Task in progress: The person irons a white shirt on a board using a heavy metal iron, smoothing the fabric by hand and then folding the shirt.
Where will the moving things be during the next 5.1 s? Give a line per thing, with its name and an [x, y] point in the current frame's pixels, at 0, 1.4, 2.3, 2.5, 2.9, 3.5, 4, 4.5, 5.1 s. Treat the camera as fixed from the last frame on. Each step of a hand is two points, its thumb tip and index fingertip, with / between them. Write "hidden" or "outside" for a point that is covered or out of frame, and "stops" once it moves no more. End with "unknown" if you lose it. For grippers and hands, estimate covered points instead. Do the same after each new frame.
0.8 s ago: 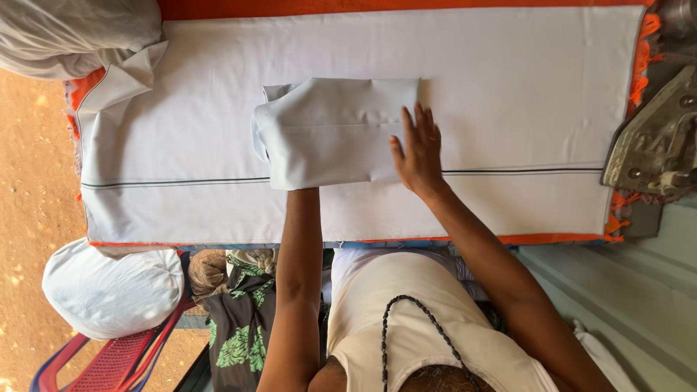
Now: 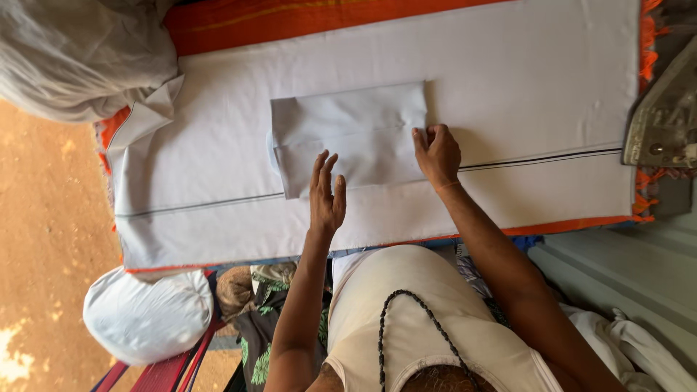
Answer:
folded white collared shirt: [348, 138] [351, 107] [408, 147] [416, 151] [425, 148] [399, 156] [392, 153] stops
heavy metal iron with black handle: [667, 122] [667, 122] [667, 122] [667, 122] [667, 122] [667, 122] [667, 122] [657, 132] [560, 214]
left hand: [339, 173]/[335, 154] [367, 128]/[369, 123] [371, 155]/[356, 146] [382, 145]/[369, 140] [393, 156]/[392, 143] [370, 162]/[371, 149] [414, 211]/[418, 210] [472, 218]/[469, 218] [474, 215]/[471, 212]
right hand: [416, 132]/[429, 135] [410, 153]/[415, 143] [484, 161]/[484, 158] [494, 164]/[499, 152] [501, 118]/[508, 116] [457, 151]/[469, 121] [636, 131]/[654, 114] [658, 70]/[644, 90] [562, 188]/[571, 202]

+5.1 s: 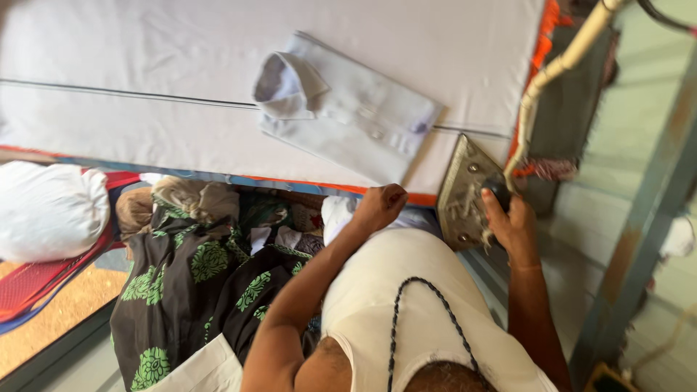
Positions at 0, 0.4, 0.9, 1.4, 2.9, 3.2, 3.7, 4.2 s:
heavy metal iron with black handle: [475, 196] [411, 172] [300, 136] [268, 119] [307, 81] [414, 114] [608, 199] [607, 134]
left hand: [405, 196]/[403, 193] [376, 186]/[377, 185] [311, 105]/[312, 84] [315, 111]/[318, 107] [316, 84]/[316, 80] [320, 95]/[323, 88] [322, 112]/[329, 103] [329, 171]/[336, 174]
right hand: [488, 190]/[491, 207] [453, 156]/[460, 165] [375, 112]/[387, 130] [348, 103]/[366, 111] [358, 67]/[366, 85] [454, 141]/[444, 157] [552, 212]/[525, 215] [606, 123]/[578, 140]

